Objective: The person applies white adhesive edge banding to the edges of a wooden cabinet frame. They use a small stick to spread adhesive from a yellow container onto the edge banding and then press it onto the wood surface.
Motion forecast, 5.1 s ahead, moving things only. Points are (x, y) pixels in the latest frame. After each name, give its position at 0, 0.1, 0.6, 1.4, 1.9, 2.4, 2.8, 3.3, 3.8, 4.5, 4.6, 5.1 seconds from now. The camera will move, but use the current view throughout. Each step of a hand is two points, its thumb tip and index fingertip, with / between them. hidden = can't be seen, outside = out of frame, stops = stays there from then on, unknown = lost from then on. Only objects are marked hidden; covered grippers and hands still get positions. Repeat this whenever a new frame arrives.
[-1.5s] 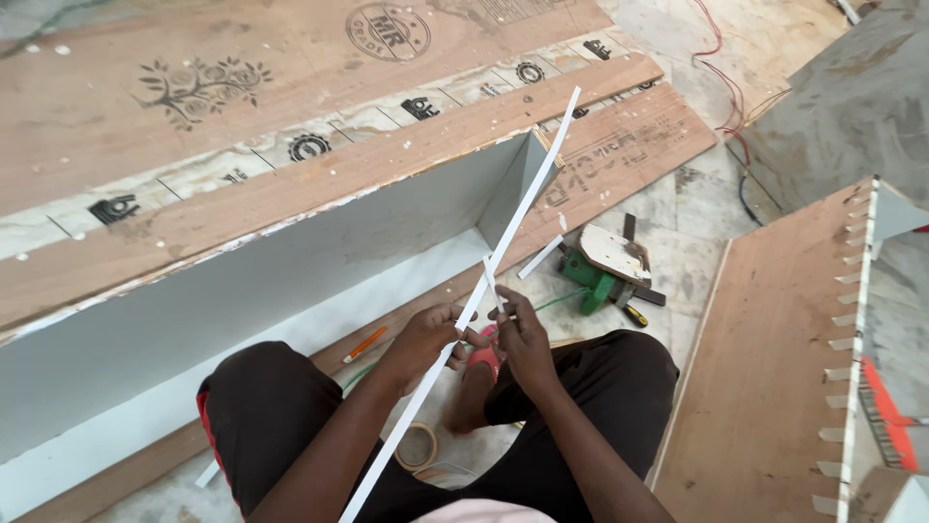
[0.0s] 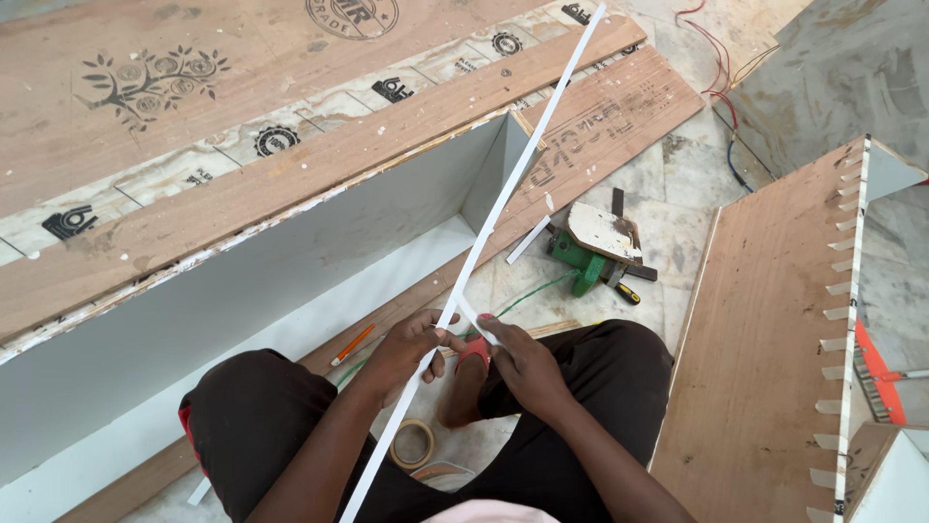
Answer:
small white spreader stick: (476, 321) (482, 326) (479, 293) (481, 326) (480, 307) (493, 311) (464, 321) (480, 345) (464, 327) (461, 289) (457, 298) (466, 305)
left hand: (444, 331)/(457, 326) (444, 334)/(457, 327) (437, 345)/(451, 328) (440, 345)/(455, 339) stops
right hand: (496, 348)/(486, 320) (510, 348)/(494, 322) (501, 322)/(484, 295) (505, 352)/(491, 326) (500, 336)/(483, 307) (521, 345)/(503, 318) (494, 338)/(476, 317) (508, 373)/(490, 340) (499, 350)/(476, 323) (502, 316)/(478, 294) stops

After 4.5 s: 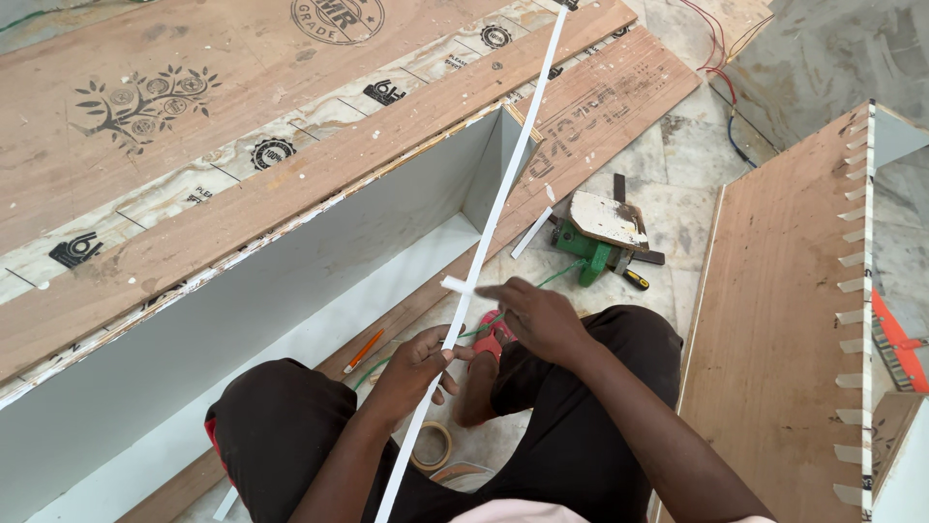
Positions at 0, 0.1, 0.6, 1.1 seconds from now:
small white spreader stick: (466, 289) (463, 299) (472, 304) (485, 348)
right hand: (509, 313)/(483, 293) (509, 315)/(481, 294) (508, 319)/(482, 298) (505, 372)/(488, 344)

